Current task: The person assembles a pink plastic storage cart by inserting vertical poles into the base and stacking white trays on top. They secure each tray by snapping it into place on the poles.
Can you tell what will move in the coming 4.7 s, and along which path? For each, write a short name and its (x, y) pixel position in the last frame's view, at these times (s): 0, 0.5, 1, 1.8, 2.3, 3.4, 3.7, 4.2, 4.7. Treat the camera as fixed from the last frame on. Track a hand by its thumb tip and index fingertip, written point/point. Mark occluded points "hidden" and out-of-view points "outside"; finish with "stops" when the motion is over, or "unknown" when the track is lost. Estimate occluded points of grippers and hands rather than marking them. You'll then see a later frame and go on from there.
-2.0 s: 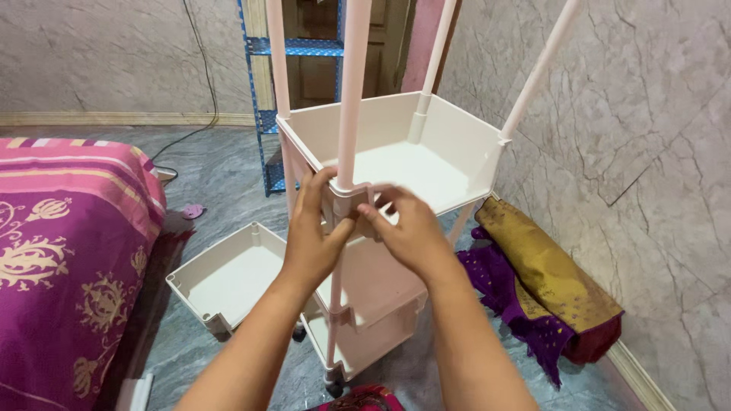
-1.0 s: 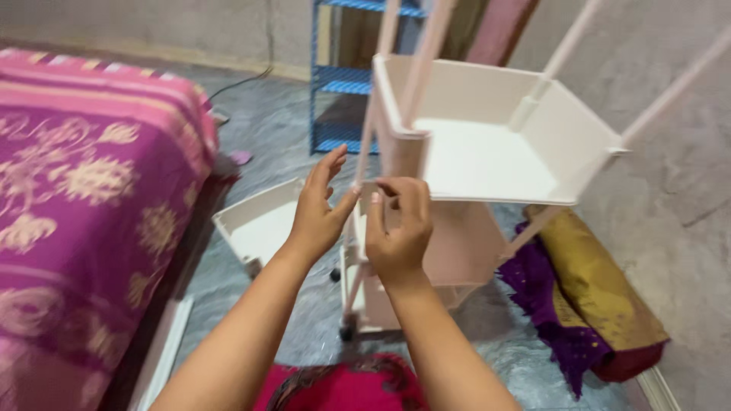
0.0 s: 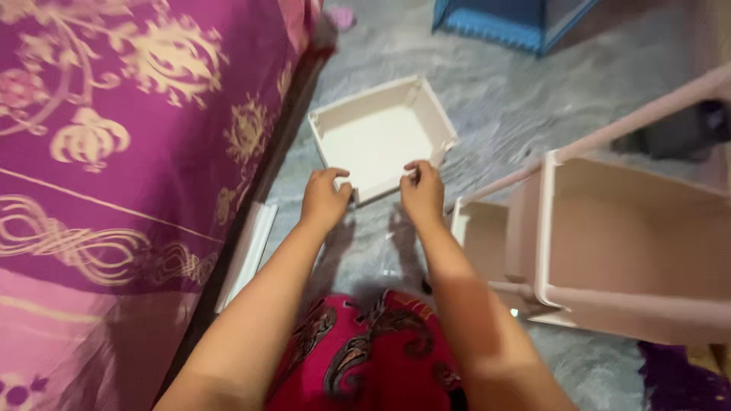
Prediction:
white plastic tray: (380, 139) (362, 139) (361, 146) (343, 160) (354, 153) (329, 249) (296, 362) (302, 338) hidden
left hand: (346, 184)/(344, 174) (331, 182)/(312, 161) (324, 194)/(313, 187) (288, 203)/(279, 193) (297, 195)/(282, 179) (174, 305)/(144, 240) outside/(14, 338) (65, 296)/outside unknown
right hand: (405, 178)/(407, 169) (383, 172)/(385, 168) (414, 156)/(426, 142) (412, 164)/(416, 160) (434, 159)/(437, 156) (501, 245)/(510, 226) (561, 358)/(572, 313) outside/(668, 408) unknown

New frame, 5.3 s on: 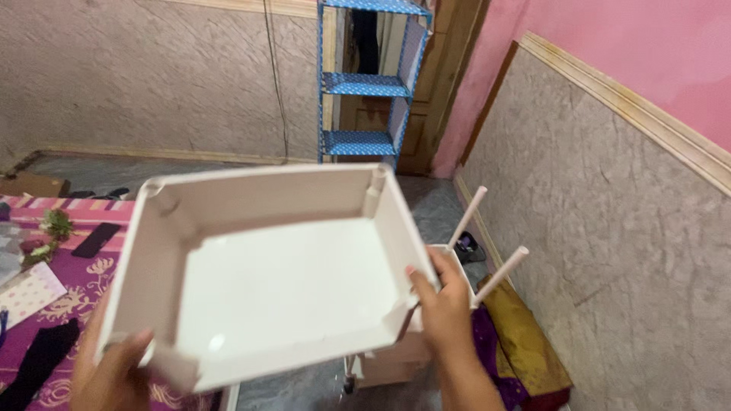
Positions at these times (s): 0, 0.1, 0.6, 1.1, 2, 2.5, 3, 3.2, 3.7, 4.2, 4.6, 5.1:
pink plastic storage cart: (400, 354) (400, 354) (400, 354) (400, 354) (400, 354) (400, 354) (400, 354) (400, 354) (413, 277) (388, 289) stops
white plastic tray: (274, 280) (308, 254) (417, 217) (482, 194) (451, 213) (448, 213) (450, 212) (450, 212) (450, 199) (441, 206) (441, 210) (434, 209)
left hand: (159, 322)/(151, 287) (185, 309)/(176, 273) (314, 230)/(303, 189) (399, 192)/(396, 157) (396, 217)/(386, 189) (393, 219)/(384, 192) (399, 222)/(384, 197) (399, 225)/(383, 197) (391, 243)/(384, 231) (393, 253)/(380, 241) (386, 254)/(378, 242) (382, 256)/(376, 244)
right hand: (411, 269)/(417, 249) (443, 259)/(450, 239) (542, 230)/(545, 211) (607, 209)/(606, 193) (553, 226)/(549, 216) (546, 222)/(544, 216) (544, 220)/(540, 214) (544, 219)/(540, 213) (455, 220)/(454, 206) (391, 230)/(392, 215) (385, 233)/(384, 220) (379, 238)/(378, 223)

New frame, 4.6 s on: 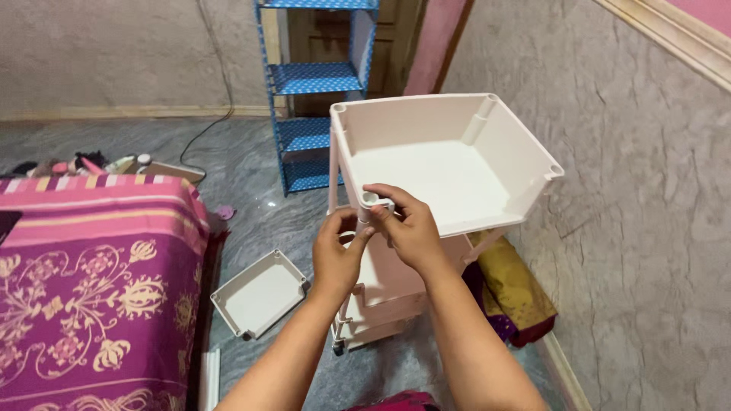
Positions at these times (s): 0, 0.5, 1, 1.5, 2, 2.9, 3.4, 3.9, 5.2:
pink plastic storage cart: (388, 280) (386, 285) (393, 286) (383, 290) (379, 291) (378, 289) (377, 296) (396, 311) (373, 289)
white plastic tray: (440, 169) (431, 167) (435, 166) (446, 168) (441, 174) (440, 173) (442, 176) (441, 193) (411, 174)
left hand: (371, 229)/(360, 215) (367, 232)/(358, 218) (368, 233)/(355, 223) (367, 237)/(356, 227) (365, 241)/(355, 231) (360, 244)/(352, 232) (365, 253)/(360, 241) (392, 292)/(382, 278) (324, 225)/(320, 213)
right hand: (370, 207)/(367, 188) (363, 215)/(359, 194) (367, 218)/(363, 201) (375, 88)/(381, 141) (371, 123)/(376, 171) (355, 150)/(362, 188) (336, 186)/(341, 169) (354, 229)/(345, 206) (404, 255)/(374, 231)

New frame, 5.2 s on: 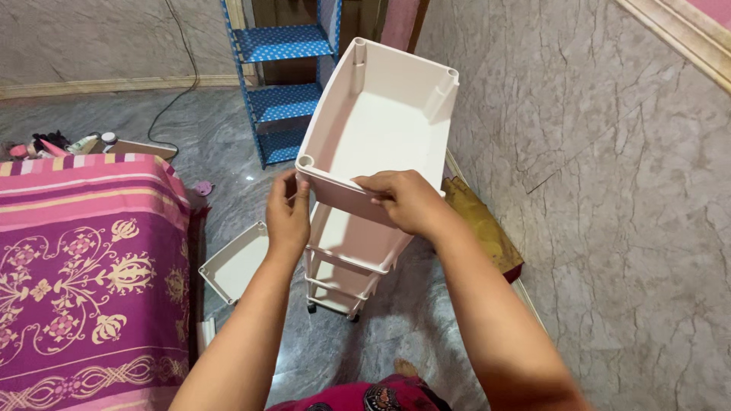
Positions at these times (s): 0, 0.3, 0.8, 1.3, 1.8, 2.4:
pink plastic storage cart: (356, 242) (372, 241) (402, 249) (407, 249) (406, 245) (411, 241)
white plastic tray: (383, 128) (397, 125) (435, 133) stops
left hand: (306, 181)/(301, 171) (333, 194)/(328, 179) (389, 210)/(381, 200) (398, 214)/(388, 209) (403, 220)/(391, 216) (401, 225)/(391, 221)
right hand: (381, 201)/(353, 181) (418, 201)/(388, 178) (402, 202)/(400, 179) (406, 206)/(406, 187) (378, 162)/(399, 211) (374, 187)/(400, 206)

